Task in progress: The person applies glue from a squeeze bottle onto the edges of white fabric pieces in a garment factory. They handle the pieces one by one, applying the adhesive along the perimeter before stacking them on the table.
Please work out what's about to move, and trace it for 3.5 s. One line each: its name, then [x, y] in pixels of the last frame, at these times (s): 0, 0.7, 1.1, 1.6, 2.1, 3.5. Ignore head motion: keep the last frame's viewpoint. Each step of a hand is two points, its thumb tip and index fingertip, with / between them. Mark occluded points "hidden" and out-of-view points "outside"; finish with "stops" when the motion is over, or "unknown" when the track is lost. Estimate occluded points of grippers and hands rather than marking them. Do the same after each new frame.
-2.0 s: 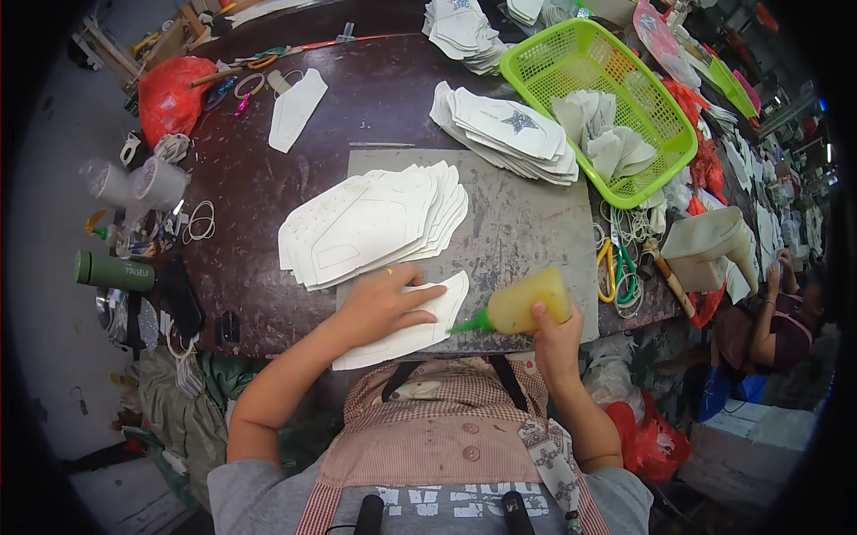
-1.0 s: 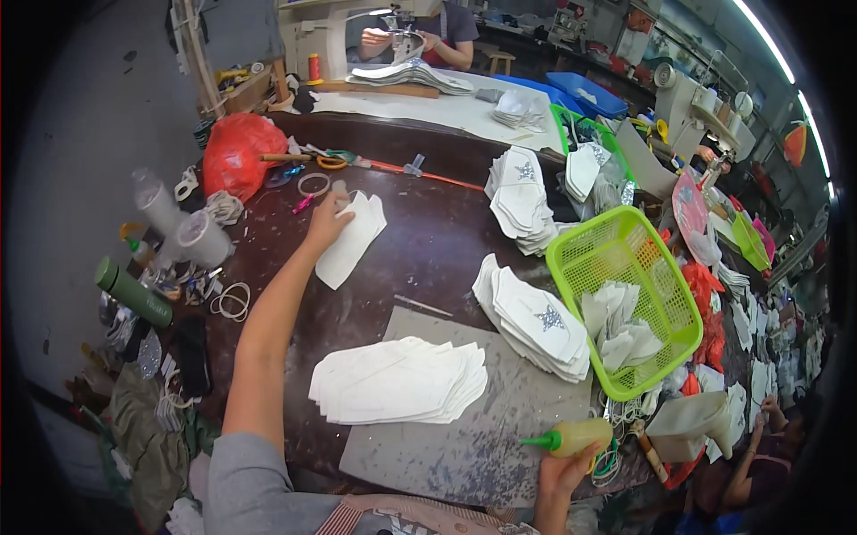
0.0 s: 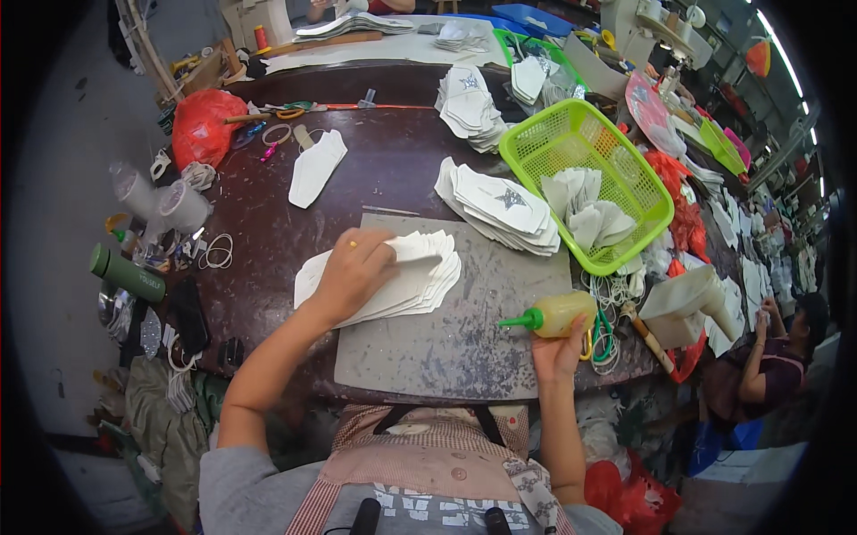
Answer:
yellow glue squeeze bottle with green nozzle: [560, 314] [514, 307] [514, 308] [516, 321] [501, 353] [564, 328]
white fabric piece: [375, 272] [394, 370] [395, 370] [393, 370] [394, 370] [312, 175]
left hand: [398, 277]/[396, 254] [400, 360]/[427, 349] [404, 358]/[427, 346] [408, 364]/[427, 348] [412, 367]/[427, 347] [360, 219]/[361, 204]
right hand: [586, 316]/[569, 298] [525, 299]/[523, 293] [524, 301]/[524, 293] [526, 316]/[528, 309] [512, 348]/[516, 335] [587, 334]/[574, 315]

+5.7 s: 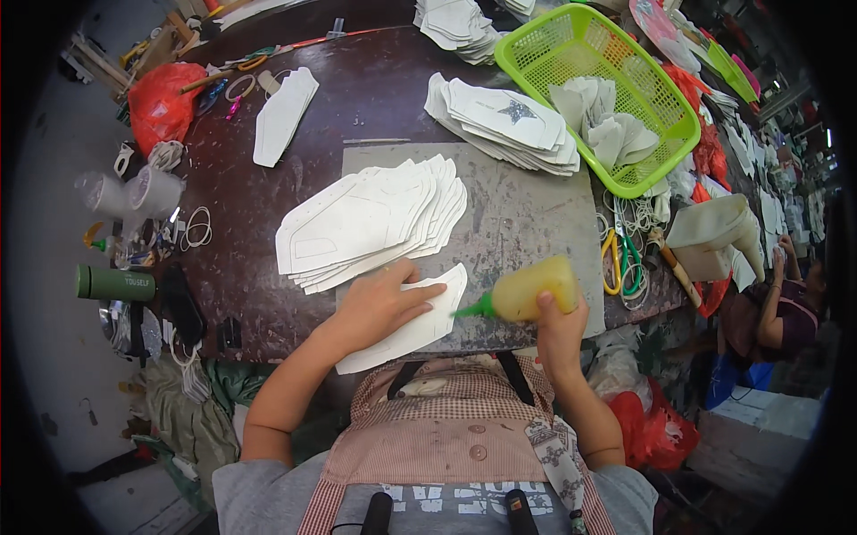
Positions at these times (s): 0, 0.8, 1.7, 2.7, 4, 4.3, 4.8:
yellow glue squeeze bottle with green nozzle: [532, 292] [591, 264] [585, 258] [539, 241] [524, 304] [521, 315] [593, 264]
white fabric piece: [407, 322] [278, 129] [277, 124] [277, 124] [277, 124] [277, 124] hidden
white fabric piece: [352, 221] [352, 221] [356, 219] [405, 323] [407, 324] [407, 323] [274, 130]
left hand: [425, 310]/[443, 290] [268, 100]/[261, 88] [398, 217]/[385, 178] [430, 314]/[443, 290] [430, 312]/[446, 289] [430, 310]/[446, 282] [267, 101]/[250, 81]
right hand: [540, 287]/[544, 272] [613, 267]/[607, 246] [611, 262]/[599, 240] [552, 235]/[549, 224] [538, 300]/[544, 281] [540, 308]/[540, 290] [615, 269]/[606, 244]

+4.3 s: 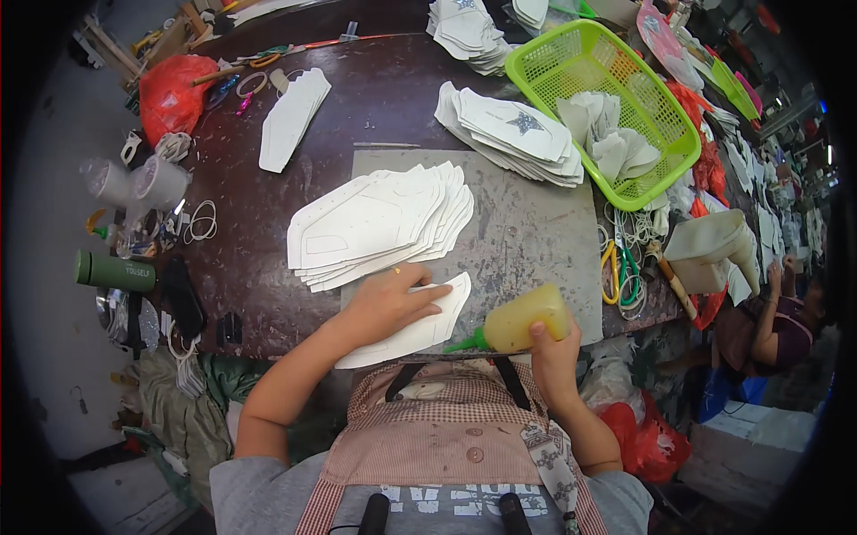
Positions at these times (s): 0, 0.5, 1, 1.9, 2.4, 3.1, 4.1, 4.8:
yellow glue squeeze bottle with green nozzle: [522, 321] [593, 274] [596, 275] [587, 260] [555, 263] [534, 253] [527, 310] [592, 273]
white fabric piece: [410, 325] [287, 127] [284, 126] [284, 126] [284, 126] [284, 126] [284, 126] hidden
white fabric piece: [363, 218] [363, 218] [363, 218] [366, 219] [403, 326] [405, 328] [407, 324] [286, 149]
left hand: [433, 313]/[450, 286] [281, 97]/[265, 76] [307, 113]/[295, 93] [401, 204]/[393, 191] [427, 319]/[437, 295] [427, 319]/[443, 293] [425, 315]/[442, 286] [277, 120]/[264, 108]
right hand: [541, 315]/[541, 298] [614, 280]/[607, 256] [617, 281]/[609, 259] [613, 265]/[599, 244] [579, 260]/[572, 245] [547, 248]/[546, 238] [550, 305]/[545, 286] [617, 279]/[605, 257]

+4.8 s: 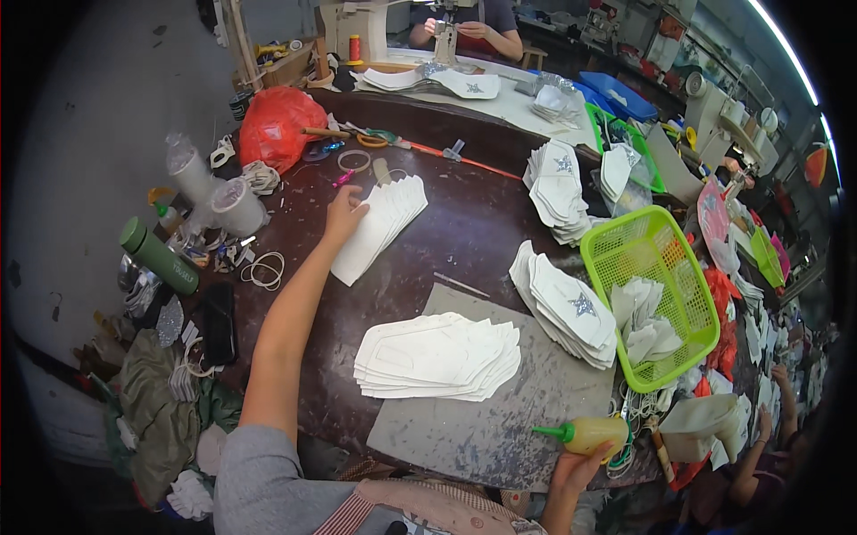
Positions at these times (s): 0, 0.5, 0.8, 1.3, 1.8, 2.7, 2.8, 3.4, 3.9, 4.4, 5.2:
yellow glue squeeze bottle with green nozzle: [593, 435] [590, 431] [588, 428] [567, 430] [557, 410] [542, 447] [538, 449] [593, 439] [594, 438] [588, 435] [581, 435]
white fabric piece: [420, 349] [420, 349] [433, 348] [427, 442] [427, 444] [427, 442] [427, 442] [396, 357] [358, 238] stops
white fabric piece: hidden hidden hidden [424, 347] [424, 347] [424, 347] [424, 347] [424, 347] [424, 347] [424, 347] [431, 448]
left hand: [367, 208]/[359, 189] [466, 356]/[471, 322] [468, 359]/[468, 338] [452, 442]/[468, 430] [450, 444]/[467, 428] [450, 444]/[466, 429] [450, 444]/[466, 428] [401, 338]/[410, 306] [360, 211]/[353, 187] [454, 359]/[459, 328] [457, 445]/[474, 428]
right hand: [613, 444]/[609, 422] [609, 442]/[604, 421] [610, 438]/[603, 416] [585, 431]/[585, 416] [572, 407]/[569, 398] [547, 453]/[553, 440] [547, 452]/[553, 439] [608, 447]/[602, 426] [613, 447]/[609, 425] [609, 443]/[603, 421] [602, 439]/[596, 420]

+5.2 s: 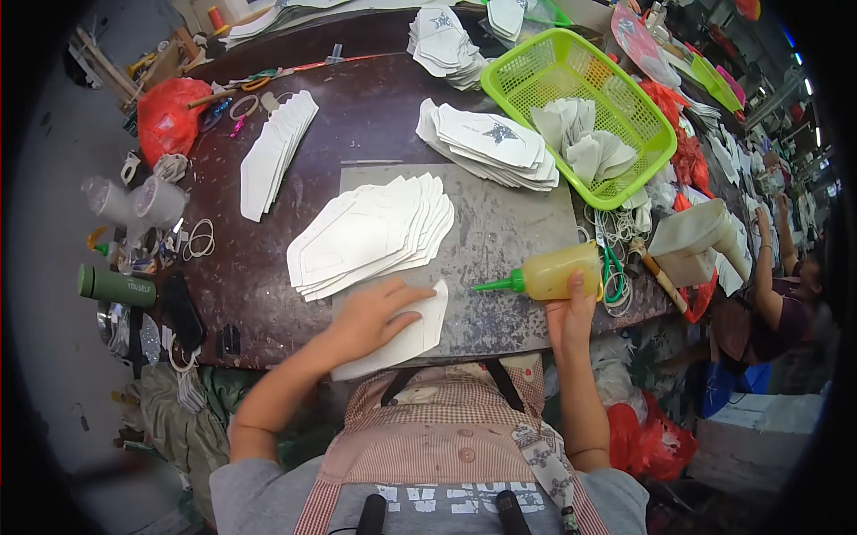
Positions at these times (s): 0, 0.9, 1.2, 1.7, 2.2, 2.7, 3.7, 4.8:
yellow glue squeeze bottle with green nozzle: [557, 274] [524, 271] [524, 285] [509, 313] [578, 282] [589, 280] [581, 275] [563, 282]
white fabric piece: [396, 334] [402, 335] [400, 335] [401, 336] [309, 237] [267, 183] [274, 175] [260, 177]
white fabric piece: [351, 238] [351, 238] [351, 238] [351, 238] [351, 238] [351, 238] [351, 238] [403, 333]
left hand: [419, 321]/[429, 297] [419, 323]/[428, 299] [419, 321]/[427, 298] [420, 322]/[428, 299] [295, 208]/[274, 166] [258, 157]/[251, 142] [265, 174]/[247, 166] [418, 321]/[430, 302]
right hand: [581, 271]/[569, 254] [535, 265]/[535, 258] [533, 281]/[535, 272] [519, 308]/[524, 293] [601, 283]/[584, 264] [613, 284]/[594, 262] [608, 275]/[589, 255] [586, 278]/[576, 263]

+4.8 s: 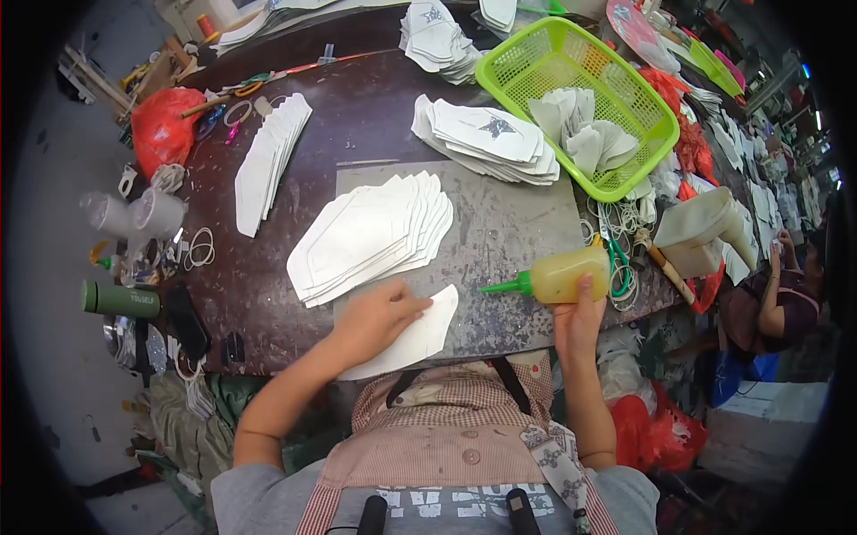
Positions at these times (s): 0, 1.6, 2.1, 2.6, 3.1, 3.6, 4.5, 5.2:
yellow glue squeeze bottle with green nozzle: [566, 277] [537, 299] [550, 295] [529, 290] [513, 318] [564, 287] [575, 270] [568, 275]
white fabric piece: [404, 336] [405, 336] [401, 338] [398, 331] [396, 332] [393, 338] [252, 193] [244, 191]
left hand: [419, 323]/[430, 303] [425, 330]/[436, 300] [423, 328]/[447, 296] [421, 329]/[418, 279] [424, 330]/[417, 289] [405, 326]/[400, 315] [239, 163]/[226, 152] [392, 235]/[372, 188]
right hand: [589, 272]/[579, 256] [558, 293]/[550, 279] [573, 294]/[566, 271] [542, 286]/[544, 274] [522, 316]/[527, 300] [592, 289]/[573, 263] [604, 275]/[580, 251] [602, 274]/[573, 254]

